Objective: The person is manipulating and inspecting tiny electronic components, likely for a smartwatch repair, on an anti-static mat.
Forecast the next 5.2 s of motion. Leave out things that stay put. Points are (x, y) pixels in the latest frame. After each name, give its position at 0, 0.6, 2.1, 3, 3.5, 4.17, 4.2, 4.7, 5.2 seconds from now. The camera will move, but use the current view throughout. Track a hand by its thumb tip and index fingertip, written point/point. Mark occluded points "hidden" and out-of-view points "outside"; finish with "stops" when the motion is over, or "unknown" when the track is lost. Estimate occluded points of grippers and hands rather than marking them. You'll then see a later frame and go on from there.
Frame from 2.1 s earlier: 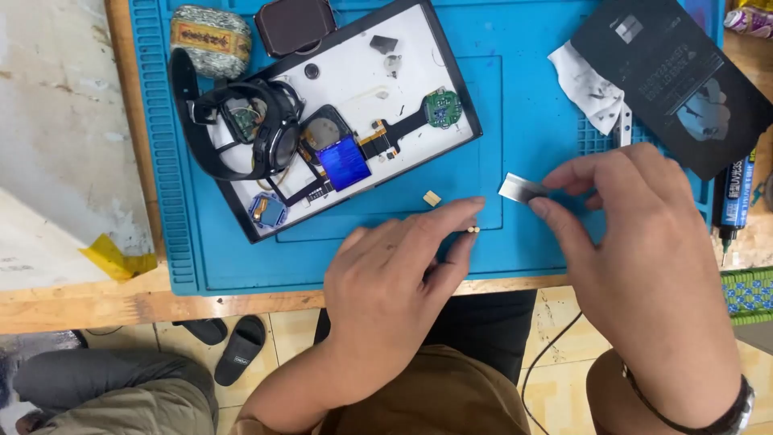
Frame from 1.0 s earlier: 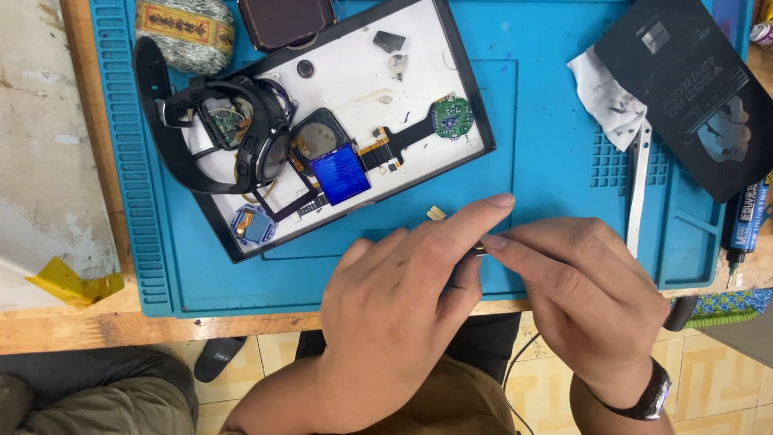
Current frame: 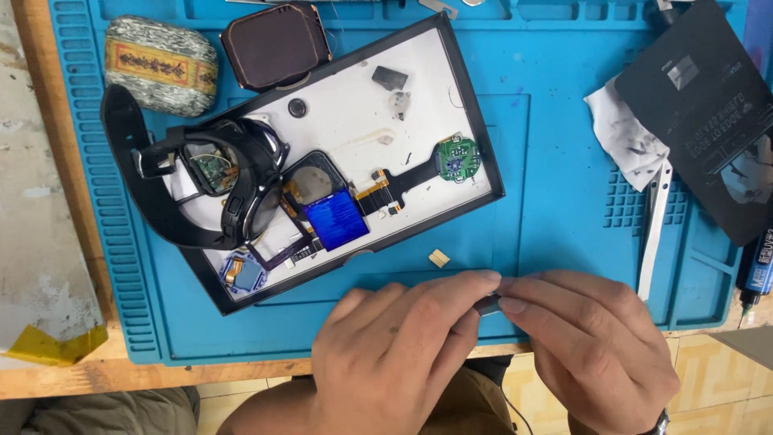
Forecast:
silver razor blade: (492, 303) (492, 312) (495, 320) (501, 296) (505, 297) (508, 305) (510, 306) (516, 304) (517, 304)
small gold chip: (494, 296) (490, 291) hidden hidden (504, 299) (509, 300) stops
left hand: (471, 295)/(486, 274) (481, 303)/(479, 286) (456, 272)/(473, 269) (479, 296)/(493, 270) (484, 313)/(490, 304) (489, 304)/(497, 302) (488, 304)/(497, 302) (498, 298)/(502, 302) (490, 292)/(503, 276)
right hand: (511, 315)/(505, 301) (517, 339)/(506, 310) (513, 339)/(503, 307) (532, 326)/(507, 296) (524, 283)/(519, 301) (529, 286)/(526, 305) (531, 287)/(526, 306) (534, 282)/(526, 304) (546, 296)/(534, 301)

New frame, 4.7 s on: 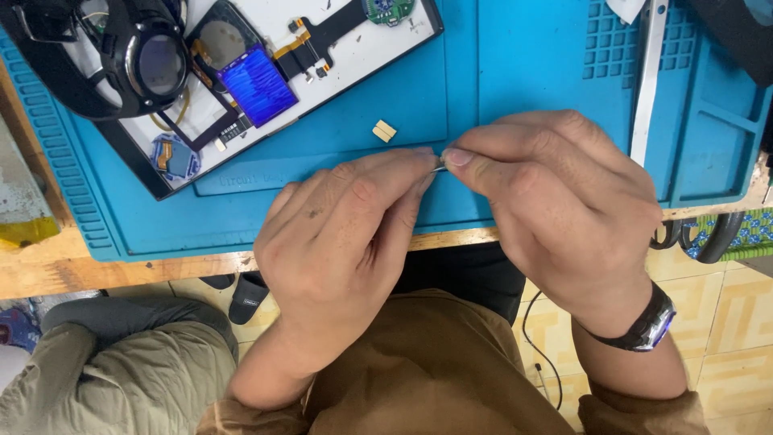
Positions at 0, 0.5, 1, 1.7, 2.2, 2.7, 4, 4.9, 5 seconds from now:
small gold chip: (440, 161) (437, 161) (429, 153) hidden hidden hidden (423, 136) (432, 143) (433, 144)
left hand: (418, 161)/(422, 164) (418, 161)/(418, 131) (404, 152)/(418, 134) (404, 146)/(427, 122) (392, 135)/(415, 114) (382, 127)/(413, 113) (372, 138)/(410, 113) (386, 156)/(432, 147) (381, 154)/(430, 148)
right hand: (460, 139)/(452, 166) (472, 152)/(459, 160) (478, 148)/(454, 159) (472, 147)/(456, 158) (467, 163)/(460, 164) (467, 164)/(461, 164) (461, 162)/(458, 159) (467, 147)/(458, 152) (468, 145)/(456, 153)

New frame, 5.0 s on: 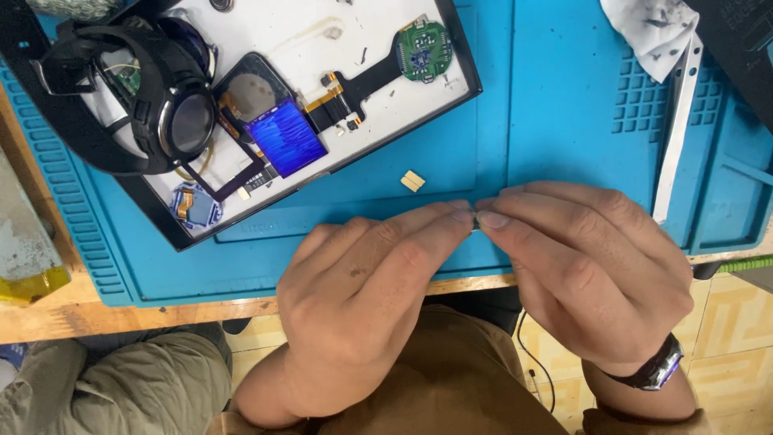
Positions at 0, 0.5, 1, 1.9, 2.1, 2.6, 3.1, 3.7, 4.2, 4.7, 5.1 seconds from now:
silver razor blade: (476, 225) (474, 226) (478, 224) (485, 236) (483, 236) (486, 238) (483, 240) (485, 247) hidden hidden hidden
small gold chip: (468, 216) (472, 219) (475, 218) (472, 222) (471, 222) (474, 224) (475, 226) (478, 232) stops
left hand: (415, 228)/(463, 218) (422, 227)/(463, 220) (414, 222)/(466, 222) (425, 227)/(461, 227) (427, 226)/(460, 230) (421, 229)/(464, 232) (417, 229)/(463, 234) (456, 242)/(469, 236) (434, 236)/(469, 263) (445, 235)/(467, 263) (433, 233)/(463, 252)
right hand: (500, 214)/(487, 220) (489, 212)/(486, 227) (485, 218)/(489, 226) (514, 228)/(487, 234) (507, 225)/(487, 231) (512, 238)/(490, 235) (509, 232)/(493, 236) (512, 235)/(493, 242) (507, 237)/(490, 240) (510, 236)/(488, 240) (503, 237)/(486, 240)

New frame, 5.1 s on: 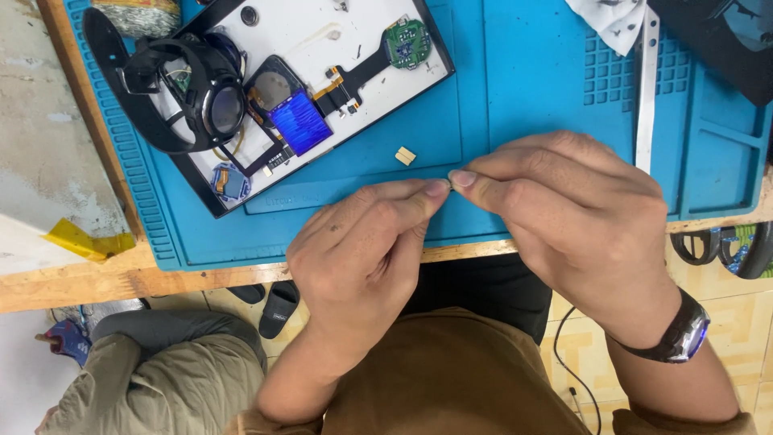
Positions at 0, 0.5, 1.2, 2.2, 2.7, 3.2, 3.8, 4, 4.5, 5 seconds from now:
silver razor blade: hidden hidden hidden (459, 199) (571, 168) (506, 151) (518, 147) stops
small gold chip: (449, 185) (443, 187) (453, 186) (451, 180) (460, 168) (466, 202) (503, 353) (505, 379) (508, 392) (494, 352)
left hand: (415, 187)/(440, 200) (414, 189)/(434, 204) (426, 192)/(444, 201) (388, 195)/(415, 161) (448, 189)/(448, 157) (447, 206)/(465, 191) (475, 342)/(495, 332) (480, 375)/(494, 352) (485, 411)/(490, 380) (469, 369)/(468, 347)
right hand: (472, 185)/(460, 190) (462, 188)/(457, 192) (465, 188)/(462, 187) (472, 198)/(465, 193) (553, 156)/(588, 125) (541, 139)/(515, 138) (497, 354)/(508, 319) (493, 364)/(507, 355) (487, 372)/(507, 365) (482, 339)/(497, 333)

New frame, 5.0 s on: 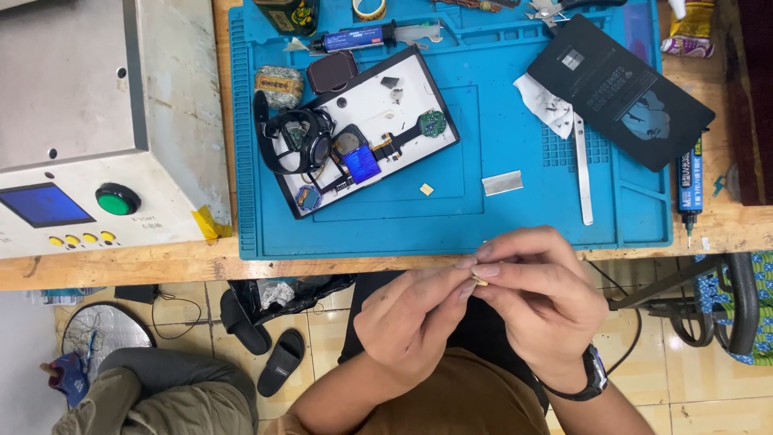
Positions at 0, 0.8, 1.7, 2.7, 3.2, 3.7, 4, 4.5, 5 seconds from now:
silver razor blade: (501, 182) (501, 182) (501, 182) (501, 182) (501, 182) (500, 181) (509, 188) (487, 208) (484, 208)
small gold chip: (479, 280) (469, 284) (419, 354) (290, 366) (281, 324) (452, 215) (449, 206) (445, 202) (457, 193)
left hand: (463, 288)/(463, 269) (270, 316)/(268, 314) (416, 388)/(410, 339) (299, 366)/(293, 352) (297, 326)/(281, 312) (445, 220)/(451, 214) (447, 209)/(449, 199) (444, 207)/(445, 198) (451, 204)/(452, 192)
right hand: (473, 280)/(482, 270) (470, 286)/(475, 276) (427, 359)/(439, 339) (464, 275)/(465, 275) (446, 277)/(441, 268) (509, 186)/(510, 184) (511, 187)/(515, 185) (495, 205)/(488, 196) (493, 200)/(486, 194)

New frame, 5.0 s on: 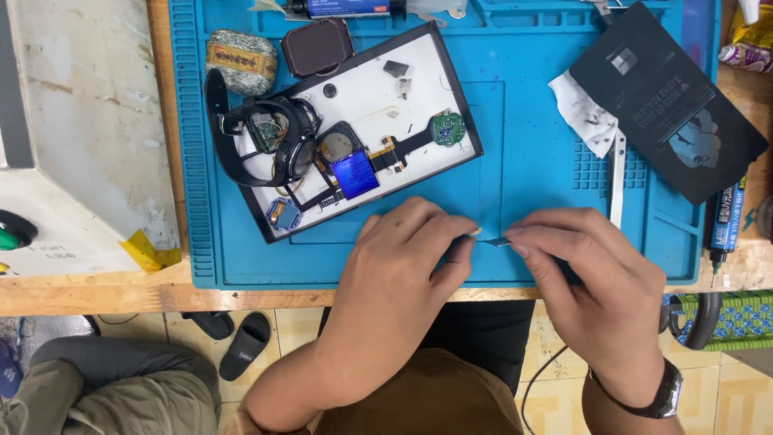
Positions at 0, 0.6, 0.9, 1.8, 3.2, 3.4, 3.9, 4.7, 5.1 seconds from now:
silver razor blade: (499, 242) (514, 233) (537, 243) (475, 241) (453, 239) (453, 241) (460, 231) stops
small gold chip: (476, 232) (486, 230) (494, 241) (465, 233) (446, 229) (445, 224) (445, 216) (451, 218) (451, 219)
left hand: (467, 244)/(470, 231) (479, 237)/(475, 237) (482, 255)/(488, 244) (459, 241)/(458, 229) (441, 236)/(444, 223) (434, 238)/(440, 216) (435, 231)/(455, 220) (442, 229)/(452, 226) (444, 230)/(452, 226)
right hand: (521, 246)/(512, 236) (528, 234)/(522, 227) (546, 245)/(545, 234) (493, 249)/(483, 233) (476, 230)/(461, 229) (476, 227)/(463, 232) (467, 229)/(466, 231) (475, 219)/(463, 224) (475, 221)/(461, 224)

